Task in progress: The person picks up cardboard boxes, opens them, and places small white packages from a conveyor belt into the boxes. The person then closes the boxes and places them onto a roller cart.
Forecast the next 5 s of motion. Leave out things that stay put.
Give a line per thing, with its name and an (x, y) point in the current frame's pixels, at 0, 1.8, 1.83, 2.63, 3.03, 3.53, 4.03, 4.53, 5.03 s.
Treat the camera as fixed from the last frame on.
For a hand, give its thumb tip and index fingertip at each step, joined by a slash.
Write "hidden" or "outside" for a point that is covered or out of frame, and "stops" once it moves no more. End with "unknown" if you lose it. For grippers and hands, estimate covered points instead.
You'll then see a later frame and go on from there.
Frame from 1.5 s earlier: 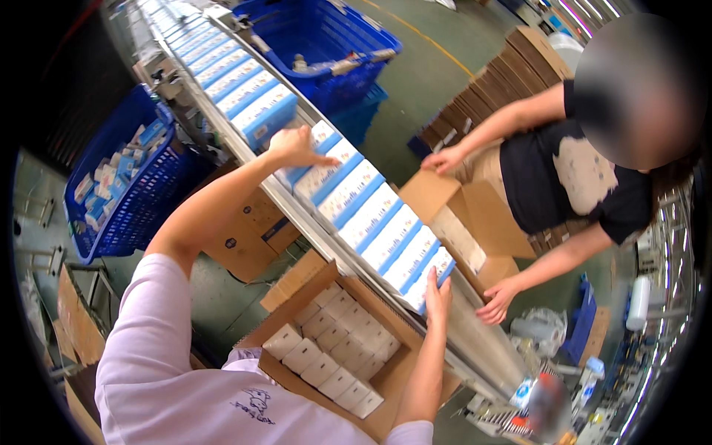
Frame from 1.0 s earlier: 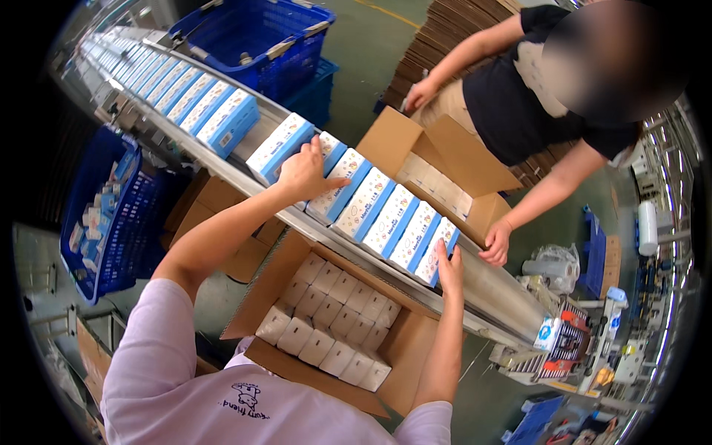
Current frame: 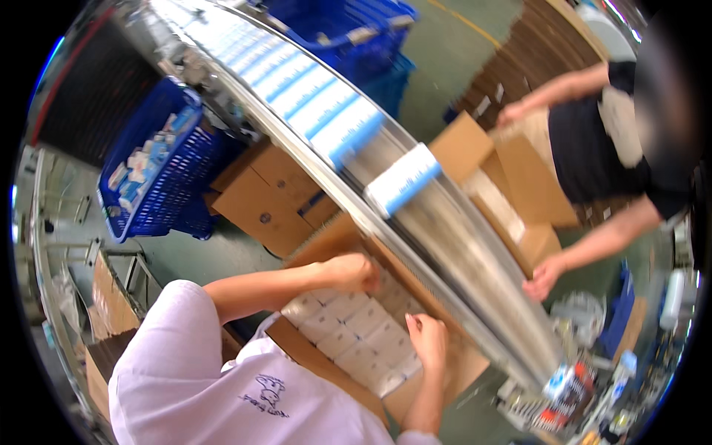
brown cardboard box: (362, 332) (362, 332) (362, 332) (371, 331) (366, 326) (373, 317) (388, 326) (409, 397) (470, 433)
row of blue-and-white tissue packs: (323, 113) (389, 315) (391, 313) (401, 306) (401, 306) hidden hidden hidden hidden
left hand: (368, 285)/(366, 281) (345, 333)/(390, 291) (344, 332)/(392, 290) (338, 278)/(343, 267) (374, 295)/(391, 286) (349, 326)/(366, 313) (354, 258)/(345, 251) (437, 386)/(424, 379) (512, 424)/(503, 408)
right hand: (410, 316)/(412, 321) (380, 363)/(421, 327) (378, 364)/(416, 325) (460, 374)/(463, 380) (336, 393)/(351, 372) (390, 347)/(412, 342) (457, 370)/(449, 362) (413, 436)/(406, 426) outside

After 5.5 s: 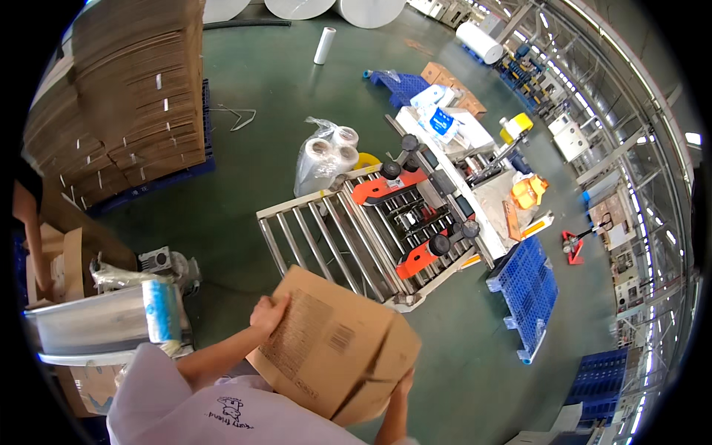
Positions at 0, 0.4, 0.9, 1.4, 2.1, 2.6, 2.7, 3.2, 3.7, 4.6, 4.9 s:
brown cardboard box: (336, 347) (369, 255) (390, 215) (404, 209) hidden hidden hidden hidden hidden hidden hidden
left hand: (289, 294)/(272, 304) (291, 275)/(304, 284) (359, 233)/(328, 221) (277, 312)/(274, 313) outside outside outside unknown
right hand: (414, 369)/(403, 364) (412, 209)/(412, 222) (382, 220)/(392, 201) (386, 219)/(395, 198) (316, 357)/(305, 352) (264, 403)/(255, 392) (256, 410)/(249, 398) (202, 413)/(201, 408) unknown

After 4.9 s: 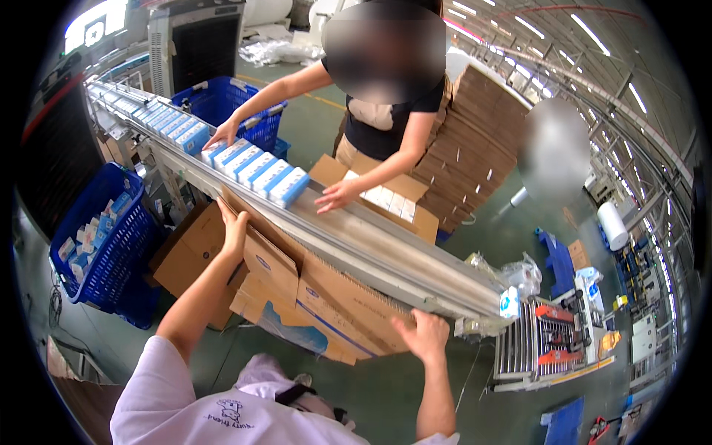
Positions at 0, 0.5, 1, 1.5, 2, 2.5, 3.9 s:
brown cardboard box with blue stripe: (317, 287) (291, 287) (318, 286) (260, 286) (304, 301) (291, 295) (298, 312)
left hand: (245, 213)/(221, 198) (233, 264)/(242, 223) (327, 268)/(348, 247) (226, 242)/(218, 222) (244, 262)/(252, 278) (226, 250)/(226, 246) (229, 309)/(234, 288)
right hand: (392, 321)/(413, 323) (350, 303)/(373, 285) (345, 322)/(358, 295) (311, 315)/(327, 303) (246, 287)/(256, 279) (358, 327)/(369, 328) (345, 333)/(364, 330)

